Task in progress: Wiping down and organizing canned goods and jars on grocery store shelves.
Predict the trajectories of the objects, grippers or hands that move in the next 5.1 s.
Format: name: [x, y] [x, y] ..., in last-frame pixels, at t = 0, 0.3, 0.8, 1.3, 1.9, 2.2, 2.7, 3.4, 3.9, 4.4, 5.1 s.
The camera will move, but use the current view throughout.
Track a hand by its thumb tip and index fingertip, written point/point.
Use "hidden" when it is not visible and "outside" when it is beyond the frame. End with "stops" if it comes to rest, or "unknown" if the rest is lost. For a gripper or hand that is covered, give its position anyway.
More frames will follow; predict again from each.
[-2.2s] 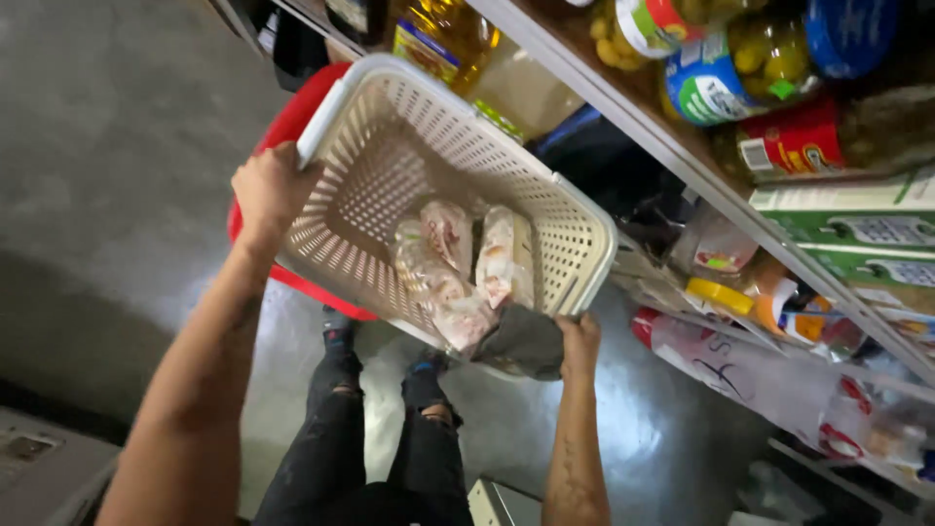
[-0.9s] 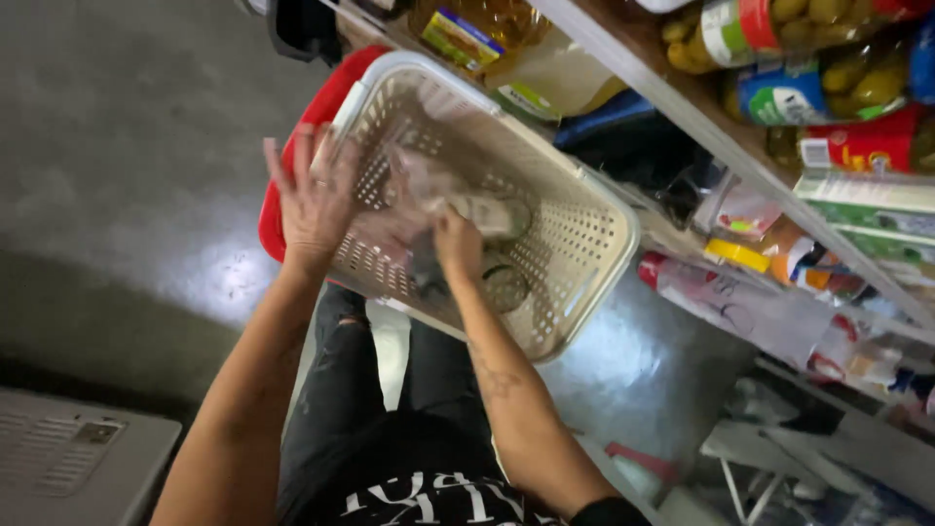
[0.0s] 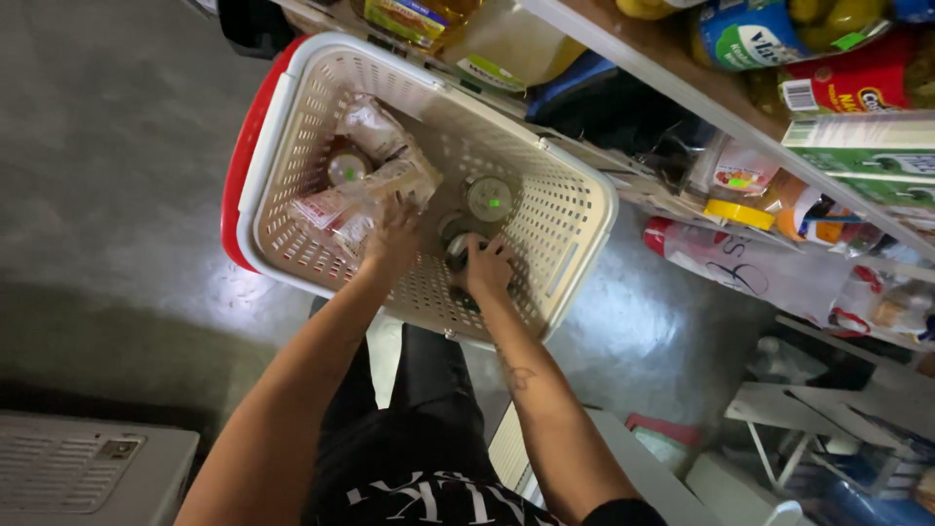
gray cleaning cloth: [462, 285] [450, 284] [471, 165] [571, 141] [808, 190] [928, 100] [888, 157] [715, 125] [595, 264] [884, 189] [821, 433]
fruit cocktail can: [465, 254] [450, 265] [460, 201] [526, 175] [685, 262] [839, 228] [839, 251] [720, 340] [600, 350] [815, 415] outside
clear plastic food packets: [368, 183] [350, 294] stops
left hand: [410, 244]/[413, 218] [417, 303]/[455, 223] [469, 247]/[434, 129] [537, 223]/[481, 41] [695, 134]/[667, 11] [747, 126]/[735, 45] [752, 195]/[669, 4] [668, 352]/[651, 145] [616, 341]/[611, 215] [776, 359]/[699, 220] outside/[809, 257]
right hand: [468, 271]/[475, 235] [436, 281]/[468, 217] [491, 155]/[498, 113] [601, 162]/[587, 134] [761, 266]/[861, 232] [864, 228]/[845, 127] [858, 209]/outside [749, 187]/[775, 155] [694, 319]/[702, 294] [843, 309]/[799, 244] [929, 437]/[881, 351]

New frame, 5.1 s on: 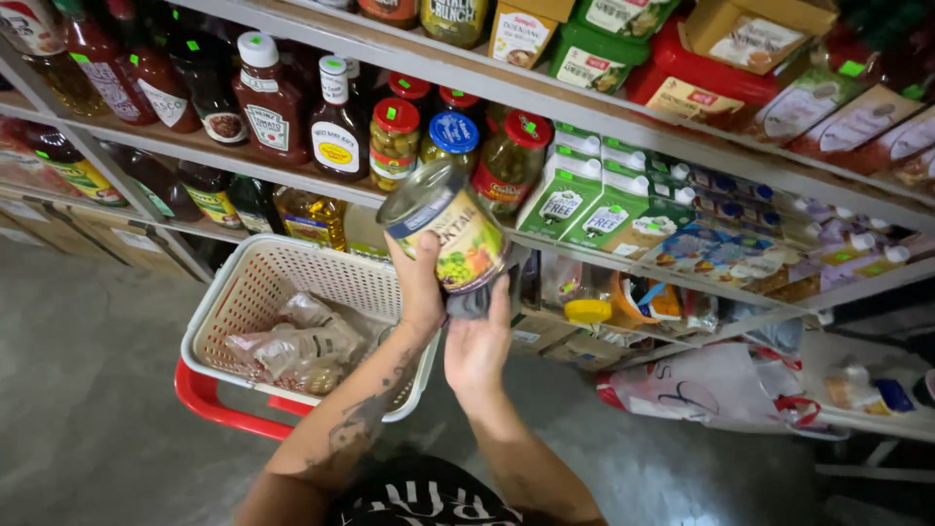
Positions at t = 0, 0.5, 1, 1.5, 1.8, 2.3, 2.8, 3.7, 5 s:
gray cleaning cloth: [475, 297] [477, 269] [362, 192] [415, 188] [397, 168] [492, 207] [429, 150] [351, 156] [434, 284]
fruit cocktail can: [444, 229] [392, 216] [387, 240] [430, 237] [432, 215] [434, 178] [380, 186] [344, 205] [404, 230]
left hand: [437, 237]/[408, 205] [392, 225]/[347, 185] [423, 266]/[382, 198] [448, 245]/[423, 194] [416, 195]/[393, 166] [410, 176]/[394, 154] [404, 228]/[345, 147] [343, 200]/[333, 177] [368, 213]/[391, 181]
right hand: [509, 278]/[484, 249] [511, 271]/[509, 255] [372, 240]/[373, 199] [468, 179]/[457, 164] [391, 229]/[393, 192] [500, 191]/[465, 165] [409, 179]/[424, 153] [337, 164]/[363, 106] [462, 213]/[436, 198]

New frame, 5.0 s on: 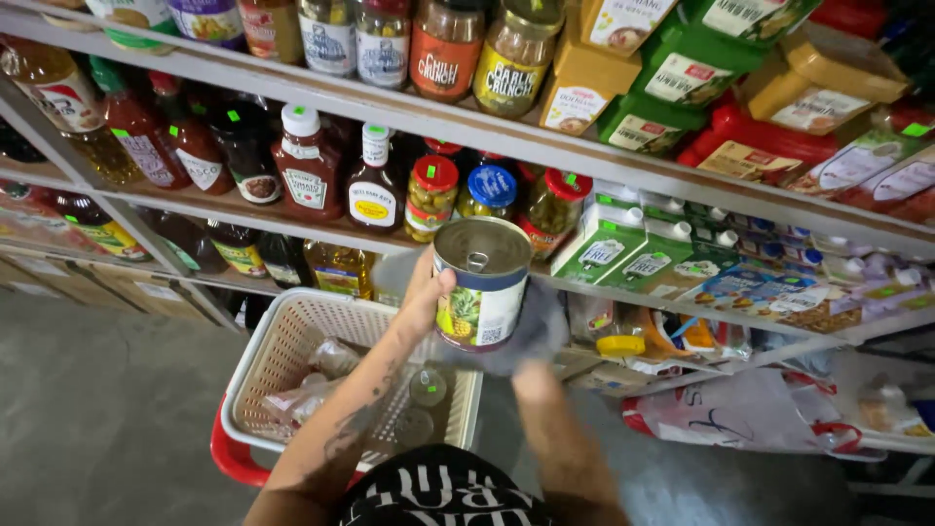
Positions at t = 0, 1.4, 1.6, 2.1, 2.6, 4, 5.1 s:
gray cleaning cloth: [504, 333] outside outside outside outside outside outside
fruit cocktail can: [481, 285] outside hidden outside outside outside hidden
right hand: [532, 260]/[501, 244] outside unknown

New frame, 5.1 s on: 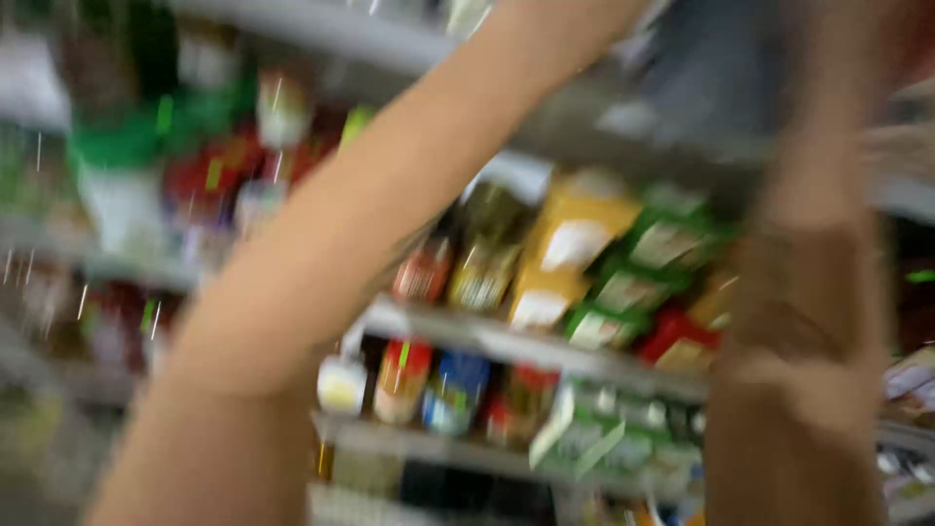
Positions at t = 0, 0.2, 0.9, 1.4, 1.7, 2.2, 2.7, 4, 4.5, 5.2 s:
gray cleaning cloth: [709, 73] [689, 284] outside [389, 524] [389, 516] outside outside outside outside [389, 491]
fruit cocktail can: hidden hidden hidden hidden hidden outside outside [354, 488] [351, 495] outside
left hand: [531, 107]/[535, 92] [469, 278]/[476, 249] [366, 513]/[366, 525] [364, 495]/[362, 497] [389, 511]/[382, 506] outside outside/[352, 517] [335, 496]/[351, 483] [320, 492]/[348, 479] [328, 506]/[349, 488]
right hand: [601, 132]/[607, 78] [504, 277]/[514, 257] [392, 508]/[408, 501] [372, 501]/[396, 491] [376, 506]/[404, 494] outside outside/[384, 507] [403, 477]/[419, 431] [371, 521]/[384, 473] [373, 487]/[385, 453]

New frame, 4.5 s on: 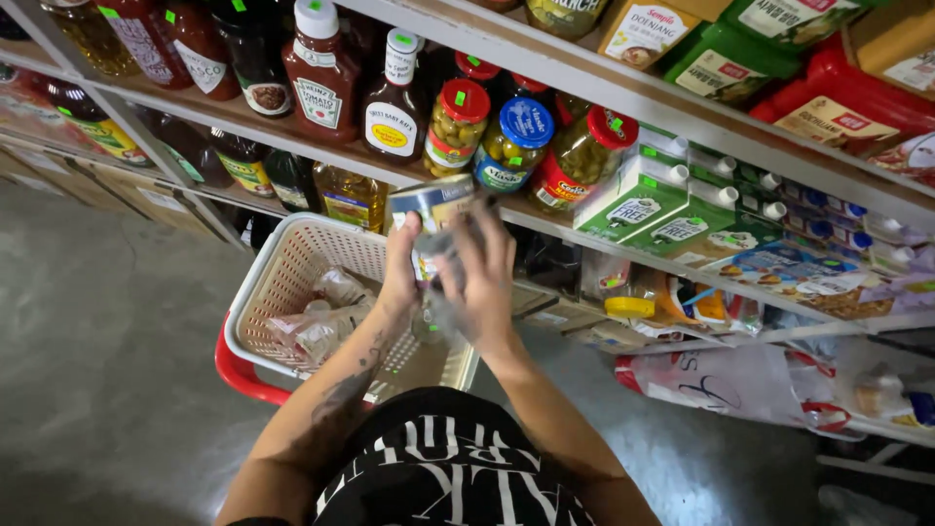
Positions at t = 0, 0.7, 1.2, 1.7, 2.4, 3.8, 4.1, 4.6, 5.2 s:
gray cleaning cloth: [456, 270] [473, 222] [437, 228] [450, 222] [512, 260] [493, 257] [502, 246] [503, 249] [429, 258]
fruit cocktail can: [434, 226] [440, 254] [427, 249] [431, 247] [465, 244] [441, 243] [456, 219] [452, 259] [429, 234]
left hand: [409, 220]/[430, 215] [416, 231]/[430, 222] [423, 230]/[432, 219] [428, 236]/[437, 219] [441, 223]/[452, 207] [387, 204]/[448, 211] [451, 217]/[427, 179] [410, 236]/[441, 220] [384, 216]/[420, 212]
right hand: [458, 242]/[470, 206] [459, 216]/[469, 192] [427, 246]/[446, 203] [451, 228]/[474, 191] [524, 232]/[508, 226] [497, 239]/[467, 232] [509, 238]/[506, 219] [510, 212]/[497, 201] [460, 274]/[461, 242]

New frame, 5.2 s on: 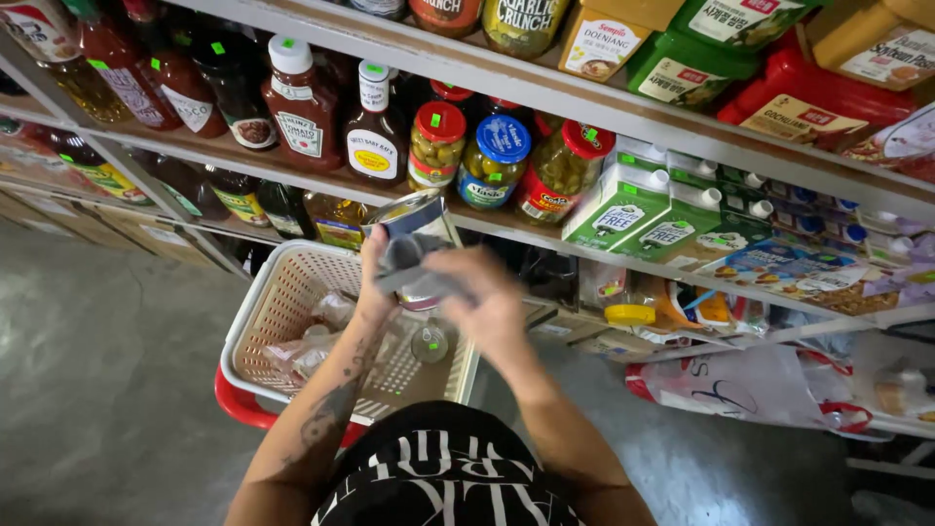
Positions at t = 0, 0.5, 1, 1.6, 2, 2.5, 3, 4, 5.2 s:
gray cleaning cloth: [416, 267] [433, 220] [470, 308] [534, 199] [427, 247] [437, 235] [490, 215] [508, 288] [481, 261]
fruit cocktail can: [421, 245] [414, 240] [457, 249] [447, 261] [434, 268] [421, 253] [453, 261] [458, 253] [446, 259]
left hand: [375, 231]/[411, 225] [393, 220]/[413, 213] [424, 220]/[420, 200] [398, 217]/[437, 228] [422, 226]/[420, 216] [417, 214]/[404, 223] [421, 214]/[414, 215] [421, 228]/[446, 214] [467, 277]/[424, 214]
right hand: [448, 282]/[447, 250] [459, 256]/[469, 213] [500, 236]/[474, 228] [575, 174]/[563, 162] [447, 234]/[464, 192] [442, 234]/[477, 191] [485, 225]/[484, 214] [512, 243]/[485, 228] [475, 247]/[478, 229]

